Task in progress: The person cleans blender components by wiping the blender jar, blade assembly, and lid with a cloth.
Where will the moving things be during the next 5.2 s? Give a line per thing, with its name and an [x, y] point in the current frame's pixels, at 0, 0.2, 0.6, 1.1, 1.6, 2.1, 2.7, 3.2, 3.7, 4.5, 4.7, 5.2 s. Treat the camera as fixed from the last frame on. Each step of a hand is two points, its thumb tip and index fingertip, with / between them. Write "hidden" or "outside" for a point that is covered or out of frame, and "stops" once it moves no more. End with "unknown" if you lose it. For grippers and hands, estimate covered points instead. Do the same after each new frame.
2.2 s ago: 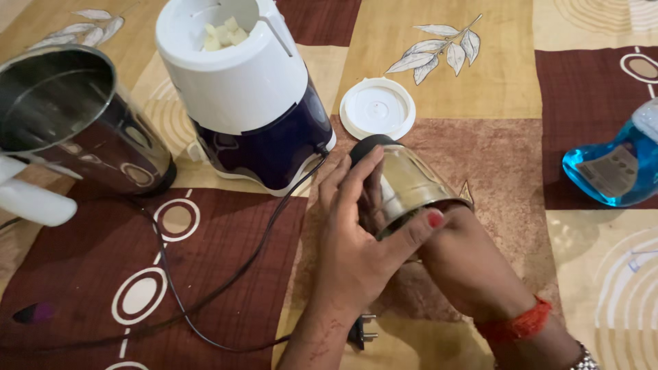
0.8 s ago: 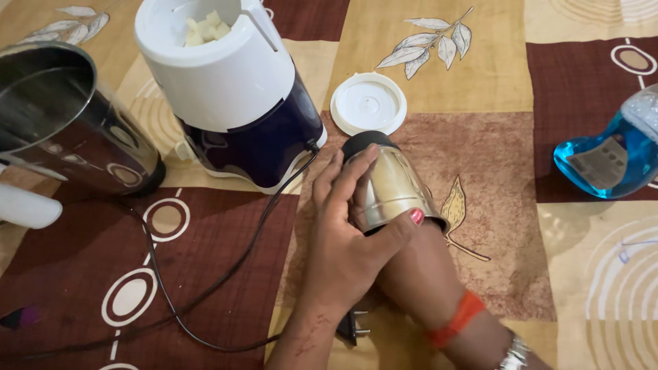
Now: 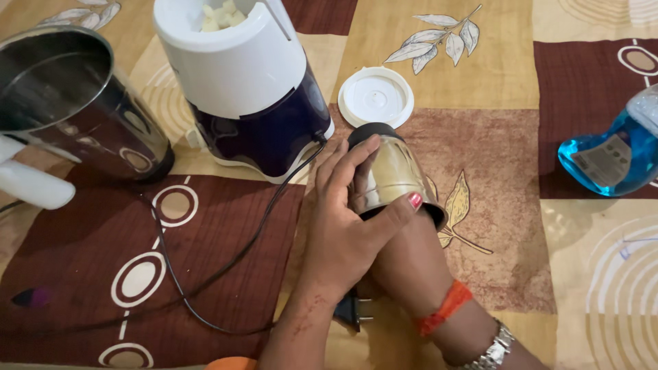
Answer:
light green cloth: hidden [382, 251] [394, 236] [408, 217] [423, 198] hidden hidden hidden hidden hidden hidden hidden
left hand: [415, 203]/[375, 141] [408, 196]/[372, 142] [418, 207]/[376, 140] [422, 211]/[380, 144] [414, 192]/[368, 134] [404, 200]/[374, 143] [407, 207]/[376, 140] [414, 205]/[373, 139] [418, 207]/[382, 141] [409, 204]/[375, 144] [424, 216]/[384, 143] [408, 189]/[379, 142]
right hand: [359, 233]/[360, 221] [368, 253]/[368, 219] [363, 239]/[357, 206] [358, 231]/[353, 192] [397, 199]/[380, 186] [379, 240]/[377, 228] [376, 247]/[377, 242] [381, 249]/[380, 245] [371, 243]/[370, 226] [379, 274]/[379, 247] [378, 238]/[370, 201] [386, 198]/[372, 190]

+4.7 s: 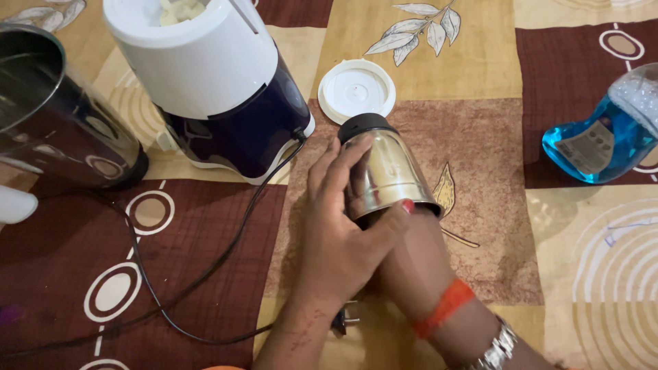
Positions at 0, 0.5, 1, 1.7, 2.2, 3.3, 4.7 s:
small steel blender jar with black base: [385, 169] [383, 169] [386, 173] [377, 183] [364, 184] [370, 167] [342, 165]
light green cloth: hidden hidden [386, 275] [423, 153] [389, 180] [443, 143] [397, 139]
left hand: [406, 212]/[364, 138] [388, 186]/[357, 138] [405, 195]/[378, 146] [388, 206]/[369, 144] [377, 190]/[353, 139] [349, 180]/[327, 207] [334, 174]/[283, 148]
right hand: [364, 236]/[354, 199] [368, 195]/[354, 187] [387, 281]/[383, 242] [427, 172]/[410, 144] [414, 205]/[371, 165] [437, 165]/[437, 127] [404, 166]/[399, 129]

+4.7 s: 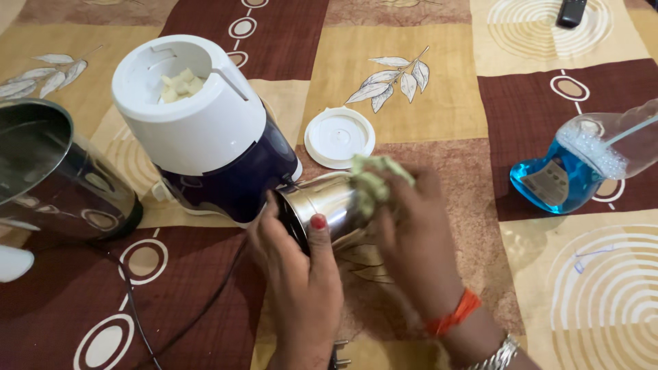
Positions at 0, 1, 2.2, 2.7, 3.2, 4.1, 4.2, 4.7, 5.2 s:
small steel blender jar with black base: [327, 209] hidden [328, 300] [322, 297] [317, 294] [342, 280] [346, 278] [356, 262] [364, 273]
light green cloth: [376, 181] [349, 236] [413, 298] [333, 339] [335, 354] [390, 294] [422, 297] [368, 309] [452, 277]
left hand: [319, 219]/[272, 194] [383, 278]/[322, 186] [371, 334]/[320, 274] [357, 321]/[314, 274] [357, 320]/[326, 277] [386, 292]/[351, 240] [383, 319]/[352, 241] [396, 296]/[367, 232] [395, 315]/[371, 237]
right hand: [385, 205]/[377, 172] [373, 281]/[346, 225] [429, 308]/[416, 277] outside/[327, 344] outside/[334, 348] [388, 324]/[398, 275] [421, 313]/[404, 269] [379, 339]/[366, 278] [456, 297]/[438, 240]

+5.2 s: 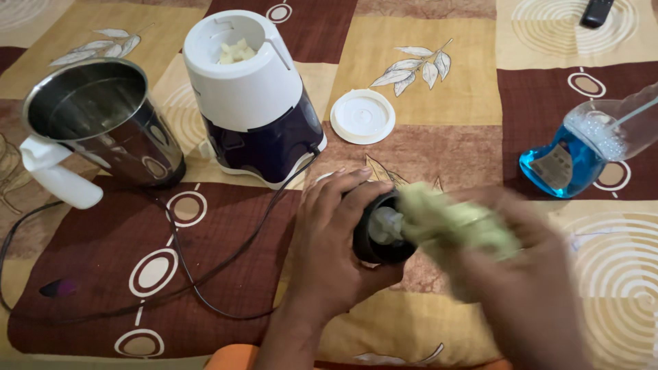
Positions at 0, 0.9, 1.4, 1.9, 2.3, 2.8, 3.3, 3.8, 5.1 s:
small steel blender jar with black base: [376, 221] [370, 214] [374, 217] [371, 212] [394, 233] [370, 210] [378, 223] [369, 200] [368, 215]
light green cloth: [452, 230] [393, 241] [495, 214] [388, 245] [449, 297] [388, 237] [453, 270] [385, 240] [431, 230]
left hand: [400, 260]/[386, 188] [404, 243]/[377, 177] [399, 250]/[376, 182] [391, 235]/[383, 179] [405, 268]/[411, 202] [398, 236]/[382, 175] [402, 279]/[393, 195] [391, 240]/[377, 175] [400, 252]/[375, 178]
right hand: [455, 246]/[442, 200] [392, 265]/[394, 220] [483, 219]/[468, 190] [391, 273]/[385, 231] [467, 315]/[448, 281] [393, 264]/[384, 223] [457, 289]/[445, 244] [390, 269]/[379, 232] [430, 247]/[431, 210]

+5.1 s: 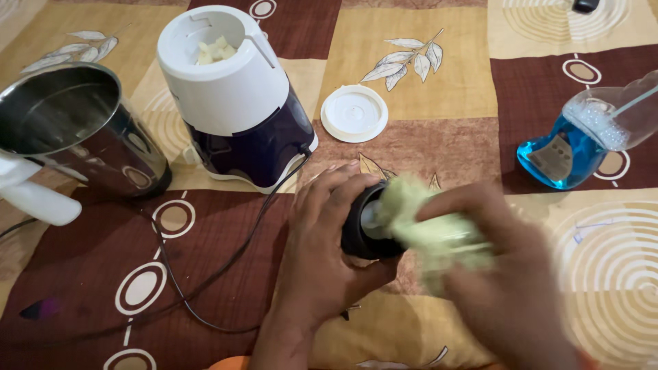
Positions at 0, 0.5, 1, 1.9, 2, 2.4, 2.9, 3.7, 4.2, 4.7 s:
light green cloth: [432, 232] [500, 209] [396, 245] [423, 241] [420, 245] [469, 232] [398, 246] [446, 249] [387, 253] [461, 221]
left hand: [400, 255]/[370, 180] [395, 258]/[374, 182] [401, 252]/[382, 179] [407, 260]/[374, 181] [414, 265]/[381, 181] [398, 262]/[375, 181] [403, 251]/[378, 179] [394, 248]/[366, 176] [393, 254]/[363, 174] [389, 247]/[355, 173]
right hand: [430, 250]/[431, 211] [492, 217]/[496, 200] [403, 280]/[394, 242] [426, 264]/[420, 226] [416, 266]/[414, 227] [471, 246]/[461, 213] [409, 275]/[392, 237] [455, 274]/[443, 229] [382, 282]/[385, 239] [462, 221]/[468, 192]

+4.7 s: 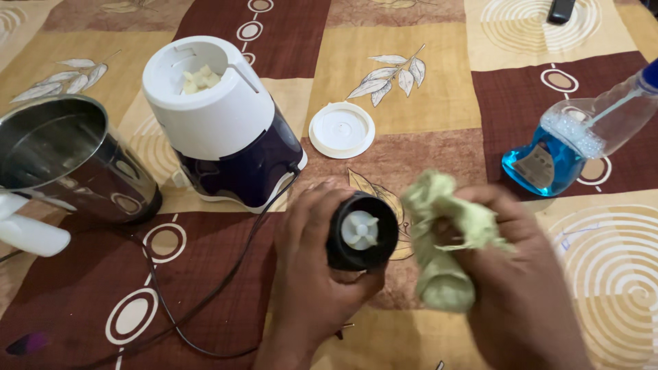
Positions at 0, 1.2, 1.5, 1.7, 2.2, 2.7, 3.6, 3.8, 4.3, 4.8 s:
light green cloth: [448, 234] [414, 264] [439, 243] [411, 258] [379, 261] [405, 254] [382, 254] [387, 249] [445, 221] [390, 243]
left hand: [380, 263]/[343, 192] [399, 270]/[354, 194] [390, 261]/[344, 190] [399, 271]/[350, 193] [370, 253]/[341, 188] [386, 248]/[337, 184] [389, 252]/[344, 189] [395, 252]/[349, 187] [386, 252]/[348, 190] [385, 258]/[356, 193]
right hand: [450, 234]/[454, 205] [413, 293]/[412, 254] [438, 264]/[436, 228] [420, 288]/[411, 244] [380, 296]/[378, 246] [406, 281]/[391, 237] [375, 268]/[384, 241] [376, 259]/[391, 237] [423, 224]/[466, 183] [384, 271]/[384, 209]

